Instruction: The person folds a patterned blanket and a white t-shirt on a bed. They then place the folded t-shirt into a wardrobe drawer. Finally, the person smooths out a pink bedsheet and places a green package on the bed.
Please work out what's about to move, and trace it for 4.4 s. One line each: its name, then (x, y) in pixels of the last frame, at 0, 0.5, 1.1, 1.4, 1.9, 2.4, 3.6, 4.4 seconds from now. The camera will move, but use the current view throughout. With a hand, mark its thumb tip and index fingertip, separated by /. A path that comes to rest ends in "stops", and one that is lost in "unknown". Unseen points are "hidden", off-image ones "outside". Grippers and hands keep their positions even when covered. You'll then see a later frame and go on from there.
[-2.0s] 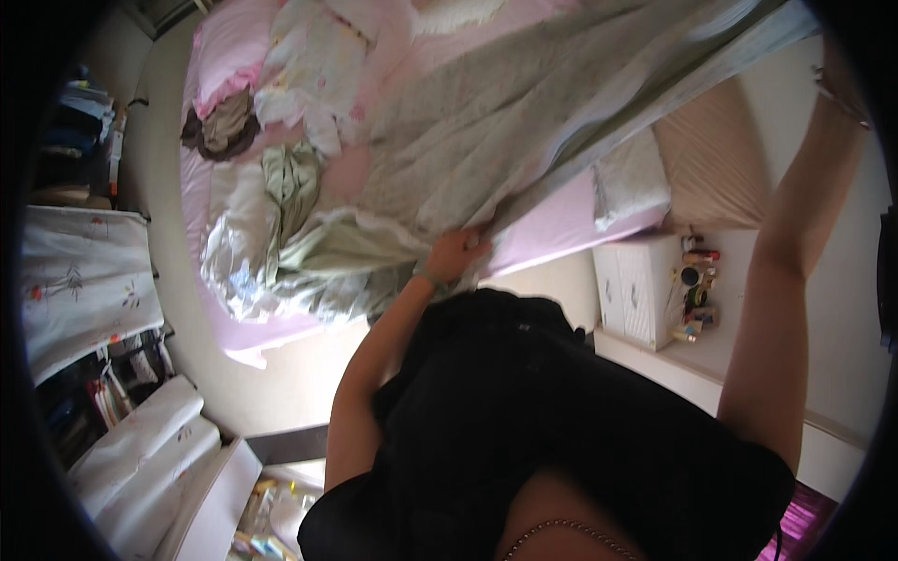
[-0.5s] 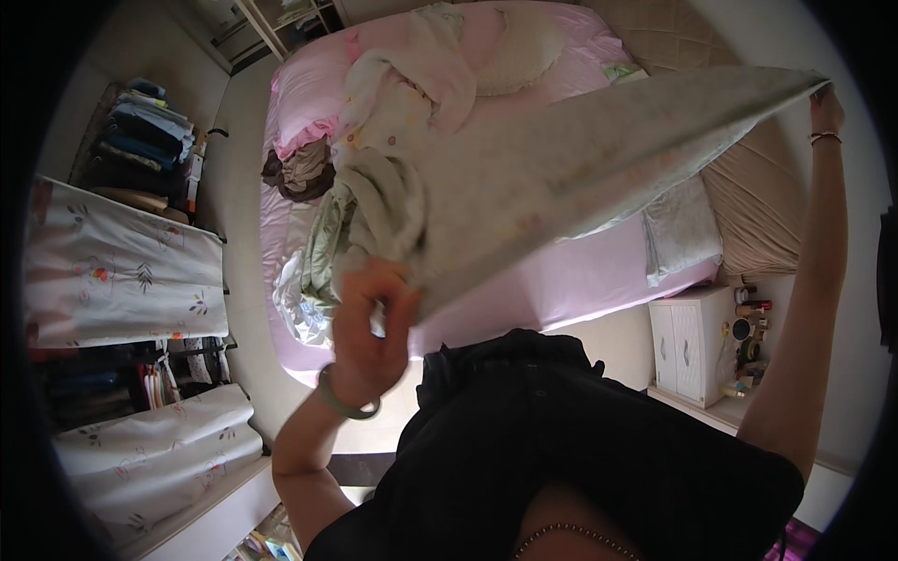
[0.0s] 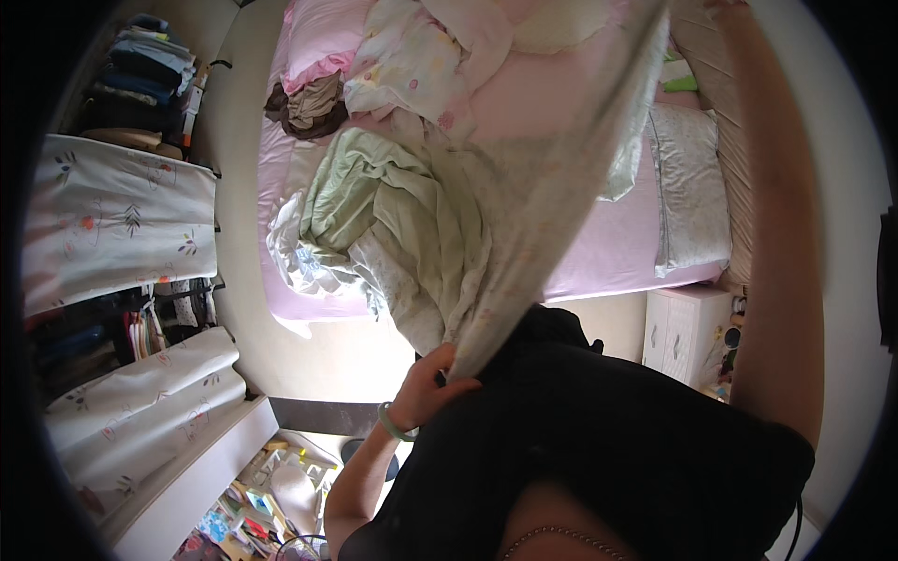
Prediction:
pale green floral blanket: (456, 224) (374, 136) (391, 190) (377, 141) (399, 106) (415, 147) (441, 245) (430, 240)
left hand: (475, 382)/(456, 371) (320, 357)/(329, 346) (208, 310)/(170, 285) (97, 288)/(67, 275) unknown
right hand: outside outside (508, 183)/(512, 190) (547, 154)/(538, 153) (609, 104)/(590, 93) (723, 94)/(711, 88) (668, 181)/(663, 188) (659, 233)/(656, 234)

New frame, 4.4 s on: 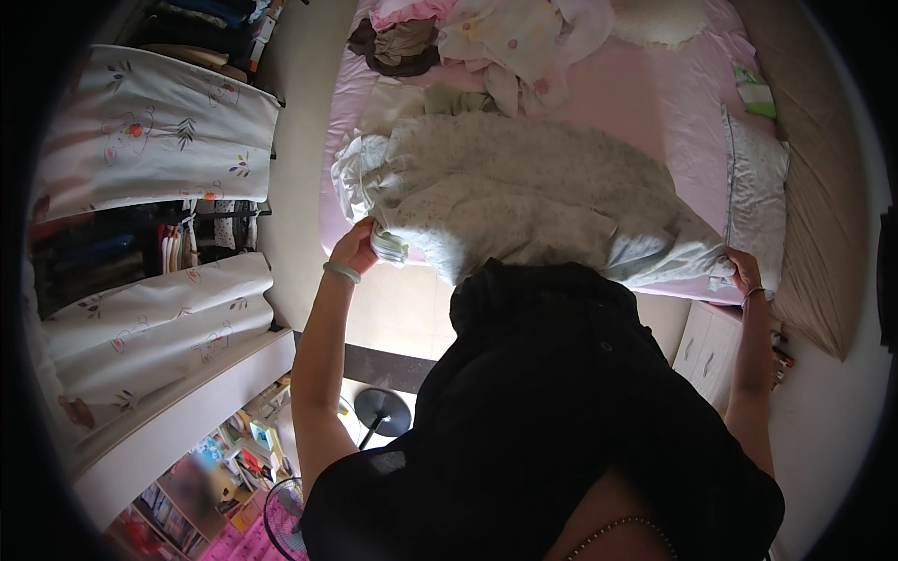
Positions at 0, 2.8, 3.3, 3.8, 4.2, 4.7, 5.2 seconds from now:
pale green floral blanket: (519, 196) (561, 67) (570, 73) (624, 95) (688, 162) (670, 165) (664, 186)

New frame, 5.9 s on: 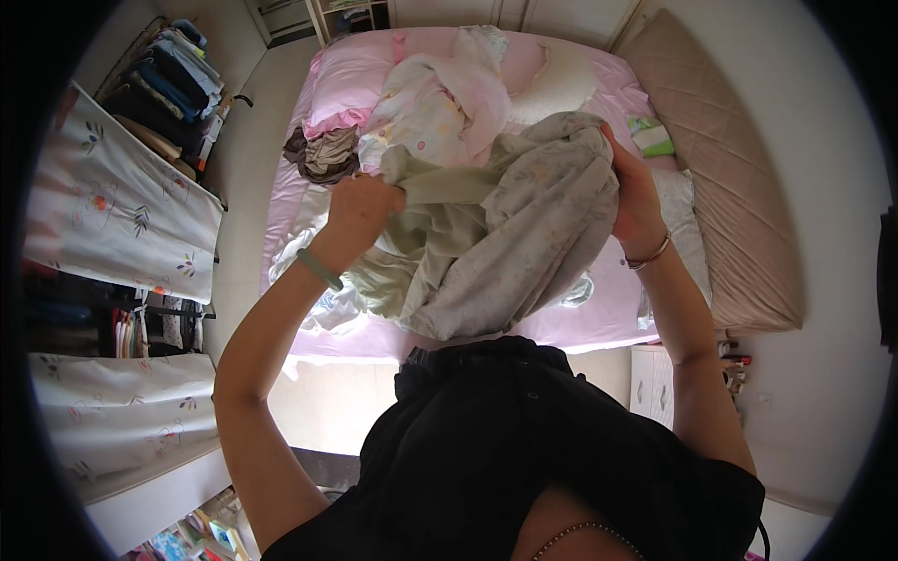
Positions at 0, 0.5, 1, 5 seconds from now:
pale green floral blanket: (498, 238) (513, 251) (516, 251) (508, 353)
left hand: (388, 202)/(399, 207) (482, 220)/(487, 218) (439, 178)/(491, 213) (243, 449)/(234, 433)
right hand: (606, 130)/(570, 128) (600, 153)/(561, 154) (613, 170)/(578, 168) (723, 370)/(723, 361)

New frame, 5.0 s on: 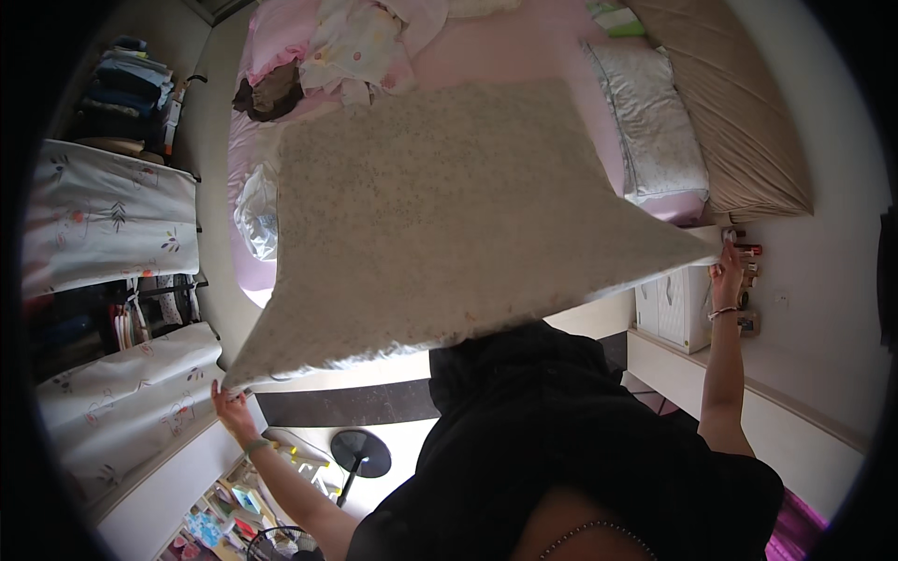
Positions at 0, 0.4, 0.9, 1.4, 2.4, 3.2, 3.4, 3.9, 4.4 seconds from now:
pale green floral blanket: (442, 224) (435, 190) (430, 127) (419, 133) (439, 257) (439, 257) (439, 257) (439, 257) (502, 151)
left hand: (216, 391)/(210, 378) (198, 347)/(191, 335) (197, 183)/(197, 183) (229, 152)/(228, 150) (365, 126)/(363, 111) (292, 217)/(279, 204) (375, 146)/(368, 130) (516, 104)/(523, 93) (491, 96)/(481, 93)
right hand: (727, 246)/(724, 237) (715, 201)/(711, 193) (632, 96)/(629, 96) (600, 74)/(601, 77) (445, 113)/(450, 92) (509, 142)/(515, 123) (540, 129)/(551, 110) (565, 111)/(574, 97) (577, 186)/(586, 182)

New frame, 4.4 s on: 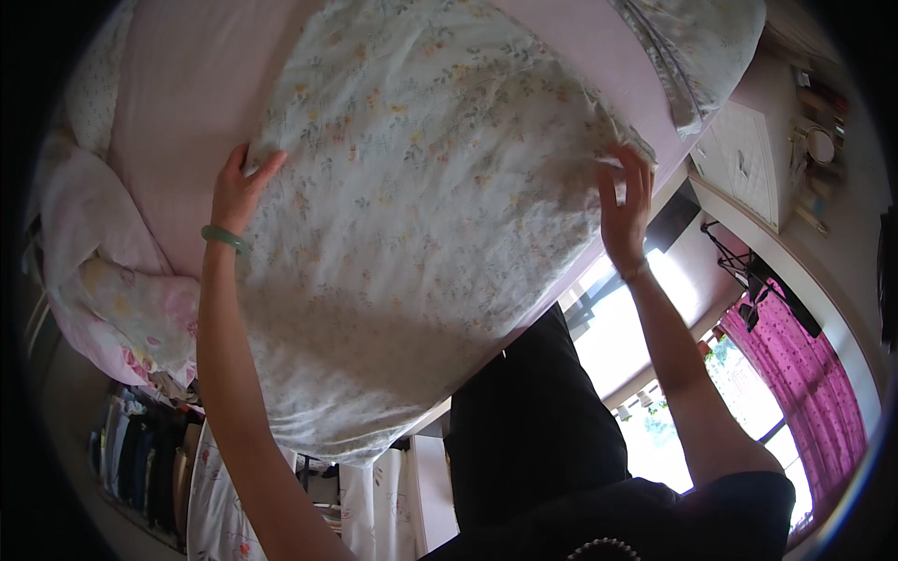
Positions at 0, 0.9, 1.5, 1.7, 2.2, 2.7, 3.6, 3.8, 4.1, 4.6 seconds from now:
pale green floral blanket: (414, 224) (383, 286) outside hidden (247, 377) (454, 274) (366, 218) (366, 218) (369, 207) (359, 227)
left hand: (285, 149)/(269, 143) (260, 324)/(248, 300) unknown
right hand: (593, 175)/(604, 152) (453, 400)/(451, 378) unknown

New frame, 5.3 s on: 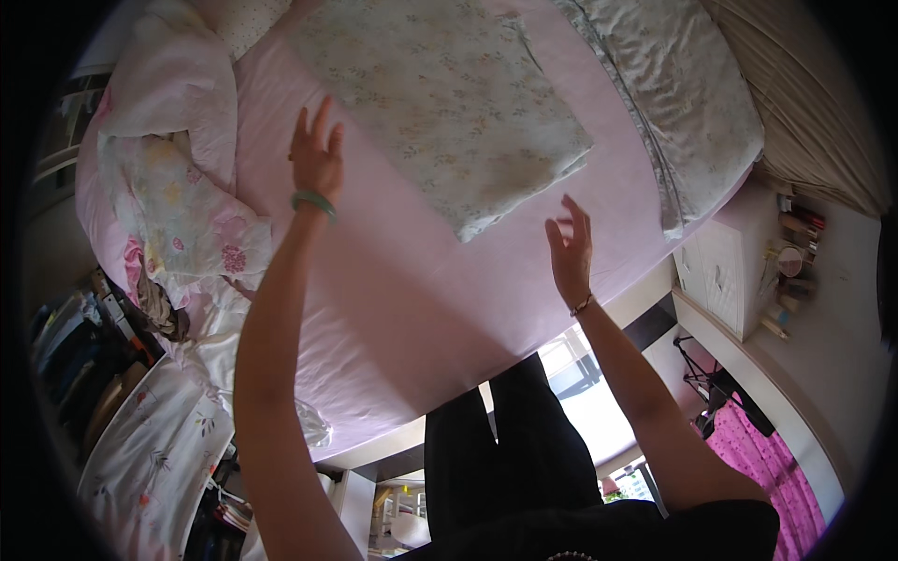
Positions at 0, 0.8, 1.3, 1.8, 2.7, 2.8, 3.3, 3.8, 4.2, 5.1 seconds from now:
pale green floral blanket: (442, 98) (464, 123) (411, 100) stops
cream folded garment: (217, 337) (217, 337) (217, 337) (217, 337) (252, 350) (268, 343) (285, 351) (288, 347) (241, 403) (177, 456)
left hand: (345, 118)/(332, 92) (477, 245)/(472, 218) (351, 277)/(338, 254) (420, 440)/(422, 424) (265, 407)/(250, 402) (249, 392)/(237, 386) (267, 359)/(265, 351) (302, 388)/(284, 380) (325, 398)/(299, 380) (159, 462)/(148, 447)
right hand: (549, 220)/(567, 194) (528, 54)/(536, 35) (345, 239)/(320, 218) (436, 423)/(418, 420) (311, 334)/(320, 318) (334, 330)/(347, 312) (377, 303)/(393, 292) (360, 309)/(372, 301) (301, 383)/(287, 355) (166, 453)/(150, 441)

